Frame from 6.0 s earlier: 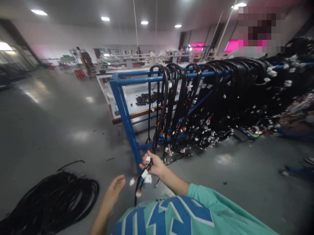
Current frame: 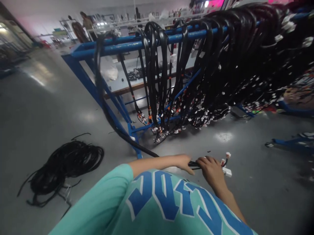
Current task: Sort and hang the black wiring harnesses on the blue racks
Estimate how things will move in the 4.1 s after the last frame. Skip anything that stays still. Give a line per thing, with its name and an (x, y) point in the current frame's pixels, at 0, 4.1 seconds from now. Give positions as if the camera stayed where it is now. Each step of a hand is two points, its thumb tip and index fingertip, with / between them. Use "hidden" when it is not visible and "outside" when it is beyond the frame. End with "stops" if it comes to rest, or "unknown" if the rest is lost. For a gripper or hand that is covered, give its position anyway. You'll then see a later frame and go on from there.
black wiring harness with white connectors: (105, 108) (105, 74)

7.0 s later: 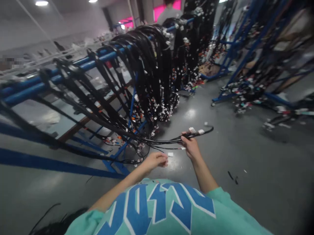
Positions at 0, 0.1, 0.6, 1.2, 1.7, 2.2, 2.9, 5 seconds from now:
black wiring harness with white connectors: (108, 125) (105, 121) (105, 121) (95, 118) (99, 119) (97, 121) (92, 117) (49, 154)
left hand: (168, 157)/(166, 158) (169, 151)/(170, 146) (174, 142)/(167, 144) (165, 138)/(162, 140) (164, 137)/(160, 139) (163, 130)/(158, 135) (155, 122)/(153, 128) (102, 189)/(104, 190)
right hand: (181, 137)/(183, 134) (186, 134)/(188, 131) (213, 132)/(199, 128) (180, 143)/(184, 123) (178, 141)/(180, 123) (186, 137)/(189, 119) (169, 145)/(169, 143) (136, 166)/(132, 165)

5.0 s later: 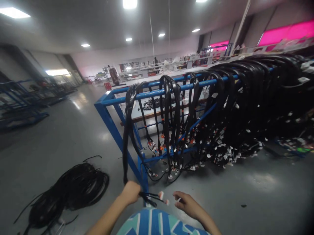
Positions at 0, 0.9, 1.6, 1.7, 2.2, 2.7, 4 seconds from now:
black wiring harness with white connectors: (126, 134) (129, 126) (122, 128) (121, 128) (121, 129) (126, 127) (90, 130)
black wiring harness with white connectors: hidden (166, 117) (173, 131) (172, 131) (173, 133) (175, 137) hidden
left hand: (139, 194)/(138, 196) (140, 166)/(143, 168) (120, 135)/(123, 134) (121, 135)/(123, 134) (124, 141)/(127, 136) (116, 95)/(119, 91) (96, 127)/(97, 119)
right hand: (177, 205)/(171, 197) (158, 143)/(160, 142) (170, 186)/(173, 188) (170, 187)/(174, 189) (168, 190)/(172, 192) (174, 195)/(177, 196) unknown

